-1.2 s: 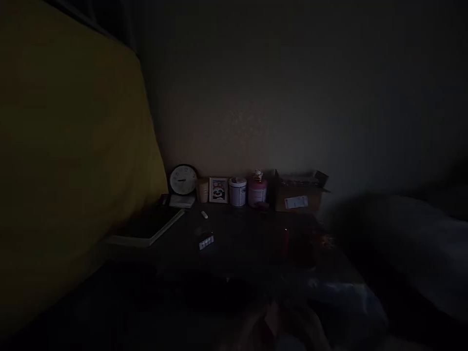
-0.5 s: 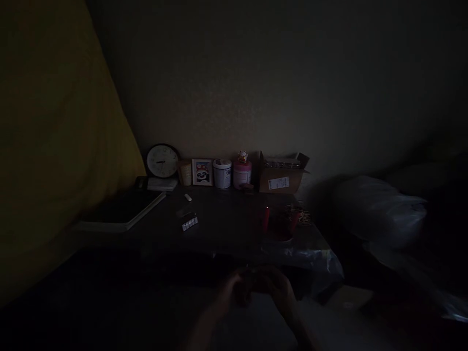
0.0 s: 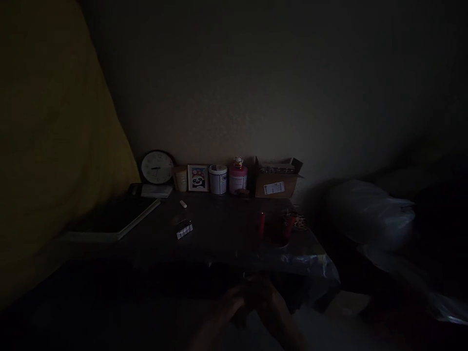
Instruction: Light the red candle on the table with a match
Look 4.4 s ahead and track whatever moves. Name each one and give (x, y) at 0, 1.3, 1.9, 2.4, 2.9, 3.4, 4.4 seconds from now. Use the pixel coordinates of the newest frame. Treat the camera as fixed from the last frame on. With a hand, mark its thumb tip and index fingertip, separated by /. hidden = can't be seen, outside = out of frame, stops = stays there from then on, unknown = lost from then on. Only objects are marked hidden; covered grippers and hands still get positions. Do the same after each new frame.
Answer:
small reddish matchbox: (245, 297) hidden hidden (243, 294) (242, 296) (242, 297) (241, 283)
left hand: (248, 298)/(253, 292) (241, 308)/(248, 296) (244, 312)/(254, 303) (236, 300)/(247, 280) (234, 306)/(247, 280) (234, 302)/(243, 280) (238, 278)/(243, 273)
right hand: (253, 294)/(245, 287) (252, 291)/(249, 284) (249, 294)/(248, 296) (267, 282)/(264, 280) (268, 281)/(265, 280) (267, 282)/(264, 281) (260, 290)/(253, 290)

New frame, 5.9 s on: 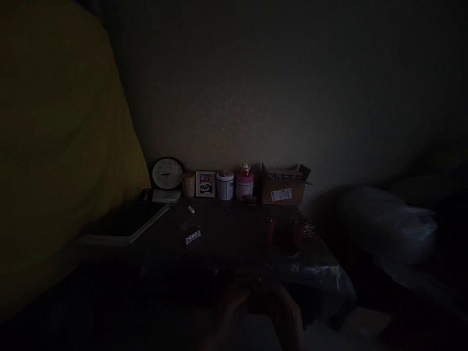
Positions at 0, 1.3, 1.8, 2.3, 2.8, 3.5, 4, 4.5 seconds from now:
small reddish matchbox: (252, 292) (250, 292) (252, 293) (253, 293) (252, 287) (238, 291) (243, 291) (245, 289)
wooden matchstick: hidden hidden hidden hidden (285, 274) (297, 271) (296, 272) (289, 260)
left hand: (242, 290)/(247, 281) (250, 278)/(254, 270) (254, 282)/(255, 274) (254, 281)/(254, 275) (246, 285)/(249, 281) (237, 282)/(237, 279) (241, 281)/(243, 280) (243, 281)/(244, 280)
right hand: (266, 291)/(260, 287) (276, 288)/(267, 285) (272, 289)/(265, 284) (280, 291)/(272, 280) (292, 276)/(289, 271) (303, 275)/(300, 274) (302, 277)/(299, 277) (293, 267)/(291, 265)

